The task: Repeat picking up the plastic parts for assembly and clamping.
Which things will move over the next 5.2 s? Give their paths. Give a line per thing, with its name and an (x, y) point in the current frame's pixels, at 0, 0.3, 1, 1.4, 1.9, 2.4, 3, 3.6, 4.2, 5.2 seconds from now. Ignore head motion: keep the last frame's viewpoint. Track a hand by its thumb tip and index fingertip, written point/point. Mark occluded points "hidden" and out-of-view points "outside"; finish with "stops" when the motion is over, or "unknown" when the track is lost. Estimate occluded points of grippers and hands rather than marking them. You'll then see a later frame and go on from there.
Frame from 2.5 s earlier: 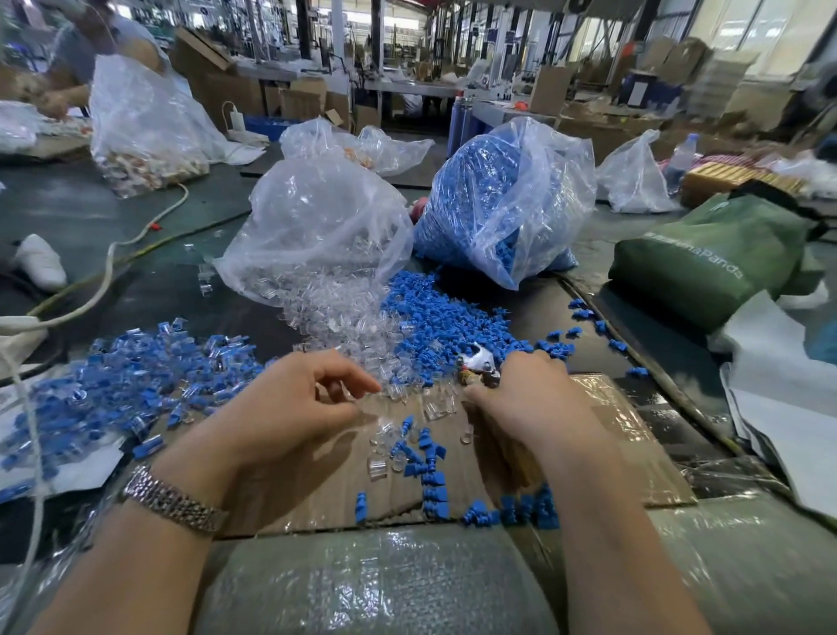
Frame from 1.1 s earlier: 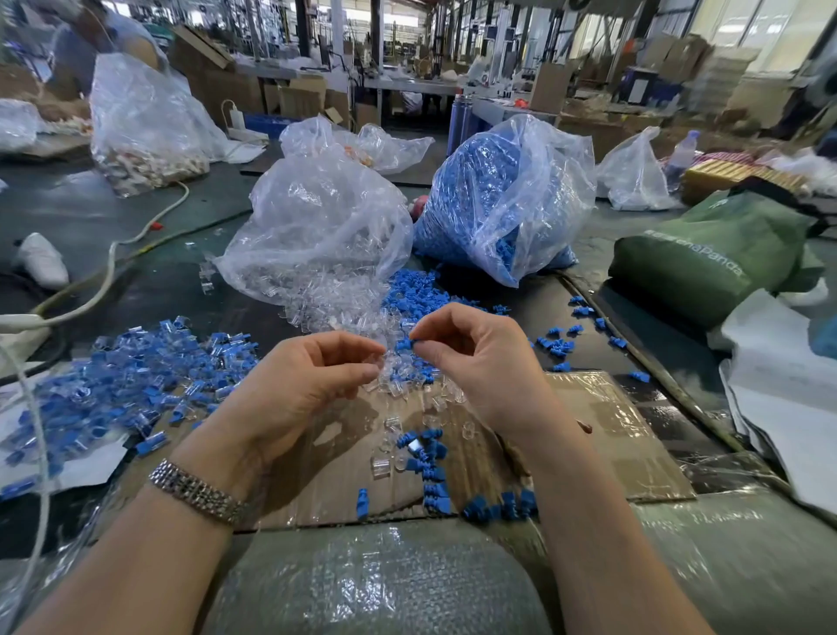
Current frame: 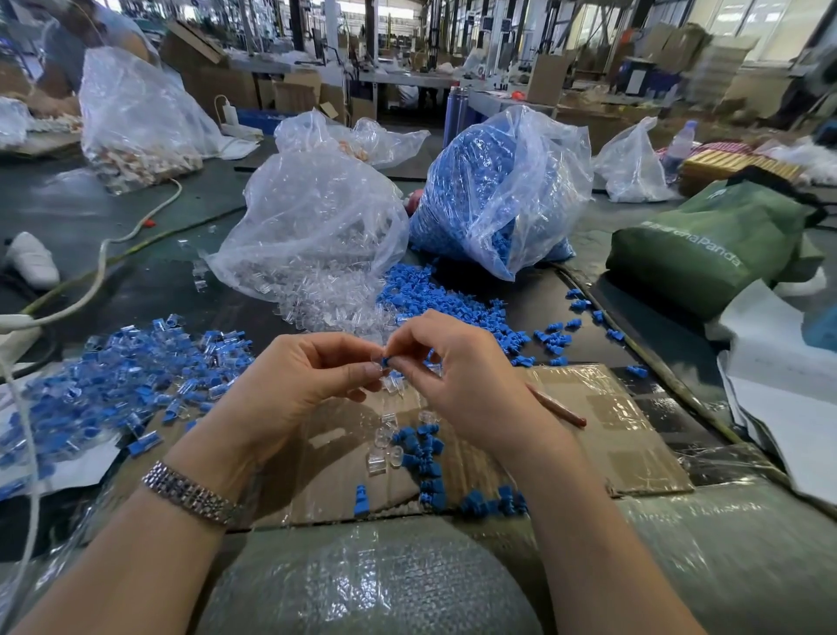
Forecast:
metal pliers with taped handle: (547, 402) (481, 359) (492, 334) (402, 353) (388, 351) (444, 332) (481, 361) (580, 418) stops
small blue plastic part: (385, 361) (381, 350) (356, 322) (346, 308) (355, 315) hidden hidden hidden hidden hidden
small clear plastic part: (381, 368) (377, 357) (352, 329) (343, 316) (351, 322) hidden hidden hidden hidden hidden
small blue plastic part: hidden hidden hidden hidden hidden (402, 434) (402, 434) (414, 430) (426, 370) (399, 352)
small clear plastic part: hidden hidden hidden hidden hidden hidden hidden (391, 414) (393, 414) (391, 361)
left hand: (378, 377)/(390, 359) (371, 365)/(381, 348) (345, 339)/(359, 325) (340, 327)/(349, 308) (346, 333)/(355, 315) (312, 334)/(310, 324) (353, 383)/(359, 376) (394, 424)/(403, 405) (392, 417)/(396, 409) (382, 372)/(397, 355)
right hand: (392, 364)/(388, 359) (450, 362)/(486, 338) (500, 365)/(504, 372) (392, 373)/(397, 406) (374, 368)/(393, 400) (425, 353)/(442, 370) (454, 381)/(498, 364) (414, 420)/(416, 415) (425, 372)/(419, 365) (405, 351)/(408, 349)

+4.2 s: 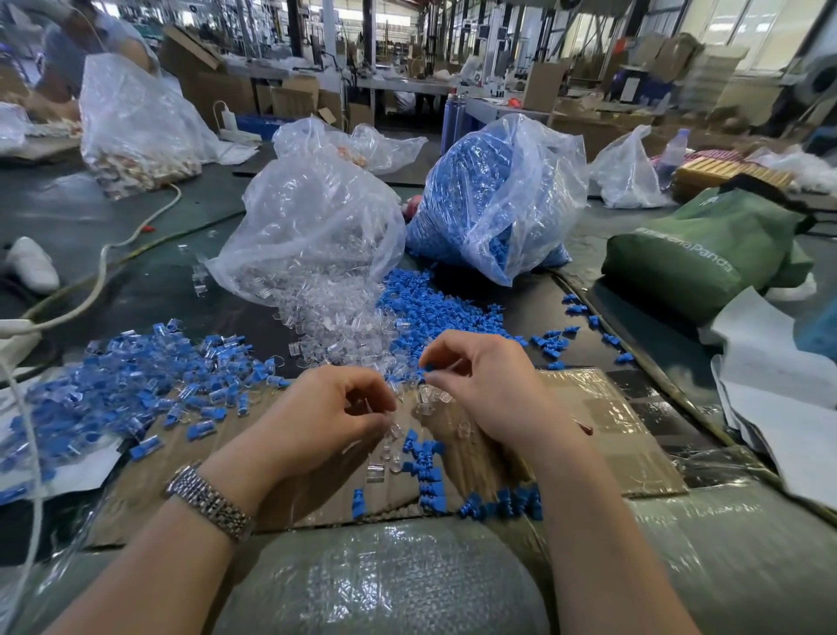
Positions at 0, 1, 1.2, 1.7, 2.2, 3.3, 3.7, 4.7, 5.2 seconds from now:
metal pliers with taped handle: (583, 427) (583, 427) (583, 427) (482, 364) (488, 338) (400, 360) (484, 353) (540, 401) (540, 401)
small blue plastic part: (425, 374) (399, 357) (393, 360) (385, 350) (361, 325) (364, 325) hidden hidden hidden
small clear plastic part: (392, 418) (391, 366) (388, 365) (375, 351) (352, 329) (356, 329) hidden hidden hidden
small blue plastic part: hidden hidden hidden (411, 437) (411, 437) (411, 437) (411, 437) (407, 441) (400, 377)
small clear plastic part: hidden hidden hidden hidden hidden hidden hidden (379, 417) (376, 393)
left hand: (391, 421)/(396, 413) (383, 376)/(397, 360) (381, 376)/(393, 358) (371, 368)/(381, 355) (352, 343)/(358, 326) (360, 340)/(364, 326) (266, 354)/(276, 344) (379, 414)/(373, 420) (363, 389)/(350, 389)
right hand: (425, 376)/(419, 370) (405, 356)/(408, 354) (400, 360)/(401, 360) (452, 369)/(499, 353) (476, 353)/(486, 379) (377, 370)/(393, 409) (480, 371)/(501, 384) (408, 434)/(398, 435) (412, 368)/(413, 376)

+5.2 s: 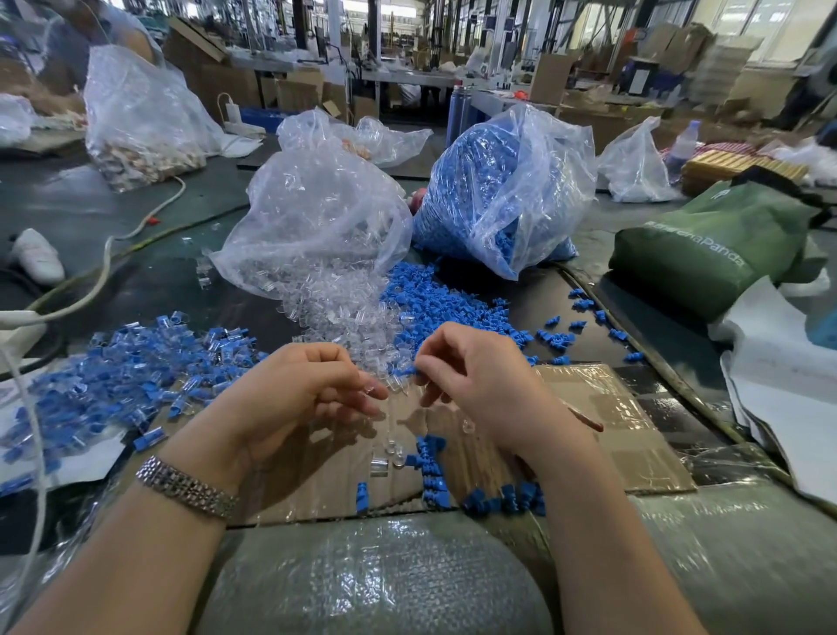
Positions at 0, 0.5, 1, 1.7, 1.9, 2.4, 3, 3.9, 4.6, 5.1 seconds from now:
metal pliers with taped handle: (578, 415) (578, 415) (578, 415) (578, 415) (493, 366) (497, 337) (408, 362) (496, 367) (584, 424) (584, 424)
small blue plastic part: (404, 371) (390, 375) (388, 370) (387, 362) (383, 350) (356, 314) (364, 322) hidden hidden hidden
small clear plastic part: (379, 386) (378, 384) (383, 372) (381, 367) (375, 354) (352, 322) (358, 328) hidden hidden hidden
small blue plastic part: hidden hidden hidden hidden hidden hidden hidden (423, 440) (427, 441) (422, 376)
small clear plastic part: hidden hidden hidden hidden hidden hidden hidden (390, 447) (393, 446) (391, 376)
left hand: (367, 382)/(354, 382) (381, 381)/(370, 386) (379, 389)/(383, 369) (378, 378)/(387, 364) (376, 366)/(381, 353) (347, 332)/(355, 318) (357, 339)/(362, 322) (272, 347)/(273, 330) (393, 456)/(417, 437) (382, 389)/(389, 371)
right hand: (416, 362)/(418, 369) (404, 375)/(390, 368) (401, 372)/(394, 366) (408, 356)/(411, 337) (472, 381)/(517, 368) (475, 355)/(492, 380) (391, 385)/(395, 409) (490, 383)/(513, 391) (428, 445)/(427, 437) (423, 381)/(421, 372)

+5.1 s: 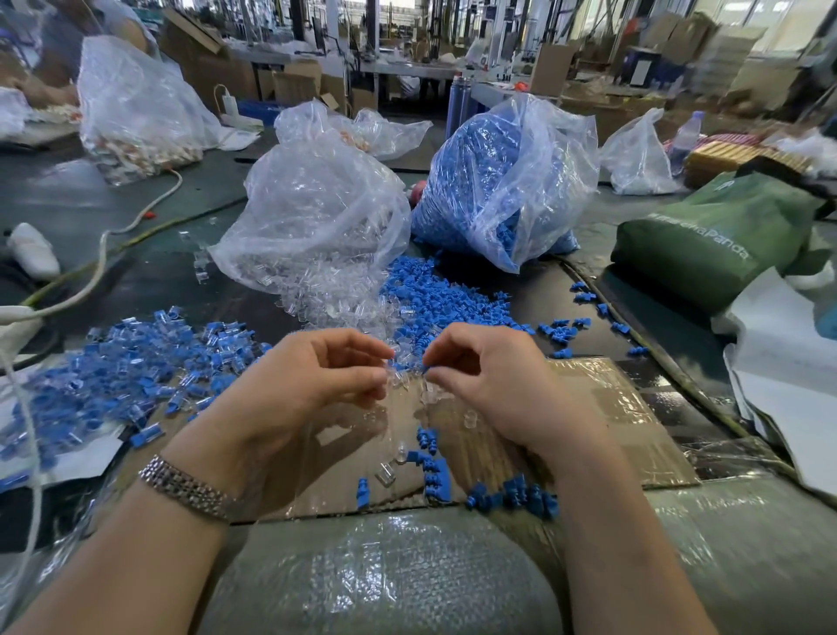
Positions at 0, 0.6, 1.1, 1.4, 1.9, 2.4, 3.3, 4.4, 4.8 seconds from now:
metal pliers with taped handle: (588, 419) (588, 419) (588, 419) (495, 363) (485, 339) (409, 354) (472, 326) (595, 425) (595, 425)
small blue plastic part: (422, 371) (400, 357) (398, 364) (389, 344) (370, 317) (366, 312) hidden hidden hidden
small clear plastic part: (391, 371) (392, 360) (391, 366) (383, 349) (365, 323) (363, 320) hidden hidden hidden
small blue plastic part: hidden hidden hidden hidden hidden hidden (422, 435) (423, 436) (425, 379)
small clear plastic part: hidden (401, 453) (401, 453) (401, 453) (401, 453) (401, 453) (401, 453) (402, 449) (402, 391)
left hand: (383, 384)/(390, 366) (384, 365)/(401, 359) (390, 379)/(398, 363) (379, 360)/(389, 344) (359, 335)/(368, 319) (366, 324)/(362, 307) (305, 334)/(298, 324) (396, 456)/(416, 443) (404, 409)/(398, 399)
right hand: (424, 376)/(422, 367) (413, 358)/(404, 351) (411, 369)/(399, 356) (468, 378)/(514, 359) (468, 356)/(490, 382) (395, 383)/(399, 402) (448, 336)/(477, 365) (411, 438)/(421, 424) (422, 386)/(431, 382)

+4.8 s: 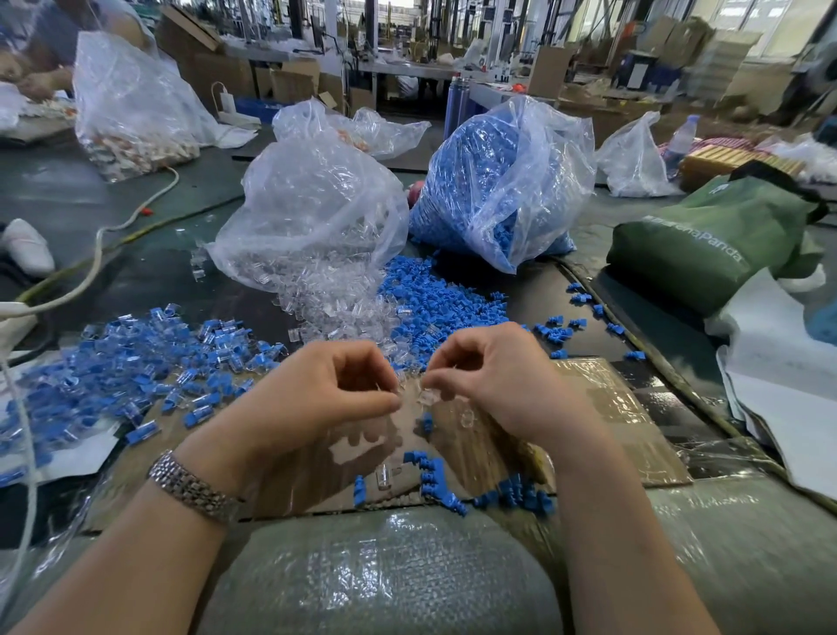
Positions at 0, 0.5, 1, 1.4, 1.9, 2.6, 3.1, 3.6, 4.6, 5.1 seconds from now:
metal pliers with taped handle: (534, 456) (534, 456) (534, 456) (534, 456) (534, 456) (496, 354) (414, 352) (407, 352) (487, 363) (583, 419)
small blue plastic part: (422, 378) (407, 350) (400, 348) (398, 352) (399, 358) (370, 315) (362, 305) (368, 317) hidden hidden
small clear plastic part: (399, 390) (395, 355) (394, 351) (393, 356) (395, 360) (363, 320) (356, 311) (363, 323) hidden hidden
left hand: (401, 408)/(395, 397) (396, 377)/(388, 358) (385, 350)/(404, 348) (389, 361)/(403, 353) (390, 369)/(405, 358) (358, 332)/(371, 317) (356, 322)/(365, 304) (363, 335)/(370, 318) (387, 370)/(410, 353) (404, 393)/(407, 383)
right hand: (419, 384)/(428, 381) (412, 350)/(413, 346) (409, 353)/(405, 342) (408, 354)/(401, 348) (411, 359)/(402, 351) (493, 376)/(508, 396) (404, 388)/(402, 403) (383, 366)/(404, 409) (446, 371)/(479, 359) (411, 406)/(425, 407)

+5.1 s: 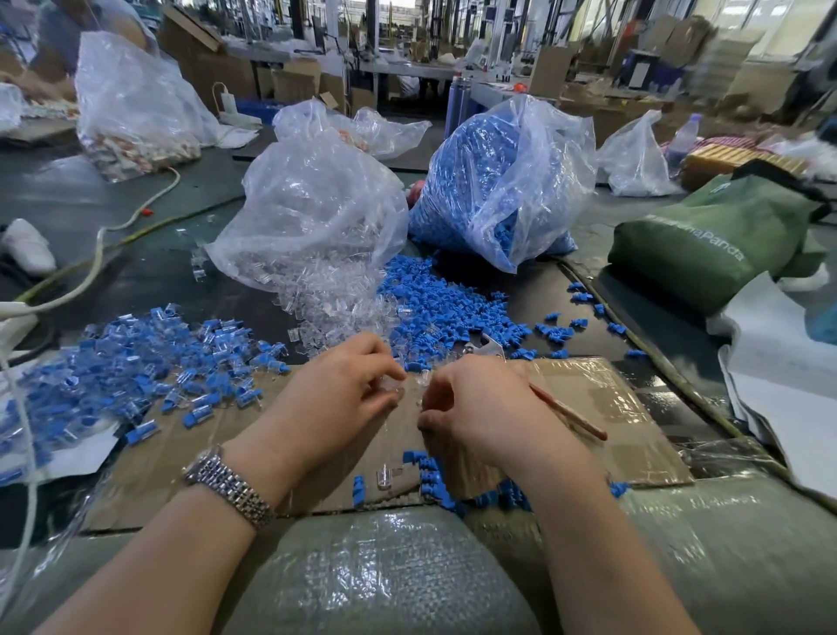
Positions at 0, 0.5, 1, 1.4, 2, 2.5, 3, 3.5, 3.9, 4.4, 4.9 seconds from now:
metal pliers with taped handle: (539, 391) (539, 391) (539, 391) (539, 391) (539, 391) (539, 391) (539, 391) (495, 372) (447, 340) (404, 347) (408, 342)
small blue plastic part: (425, 422) (424, 387) (424, 345) (403, 345) (405, 345) (401, 349) (401, 349) (377, 317) (360, 300) (366, 310) (363, 308)
small clear plastic part: (391, 384) (391, 367) (386, 339) (395, 346) (398, 348) (394, 350) (394, 352) (369, 321) (356, 308) stops
left hand: (403, 393)/(407, 383) (386, 380)/(402, 350) (378, 333)/(397, 343) (392, 342)/(400, 353) (393, 351)/(408, 342) (392, 359)/(401, 344) (392, 362)/(402, 347) (365, 334)/(376, 317) (353, 317)/(361, 300) (363, 326)/(367, 309) (364, 320)/(361, 304)
right hand: (410, 406)/(424, 406) (428, 371)/(426, 373) (426, 333)/(425, 336) (410, 345)/(410, 347) (414, 332)/(419, 347) (410, 353)/(408, 348) (406, 352)/(409, 347) (490, 388)/(513, 403) (433, 375)/(428, 387) (380, 363)/(394, 397) (380, 354)/(407, 398)

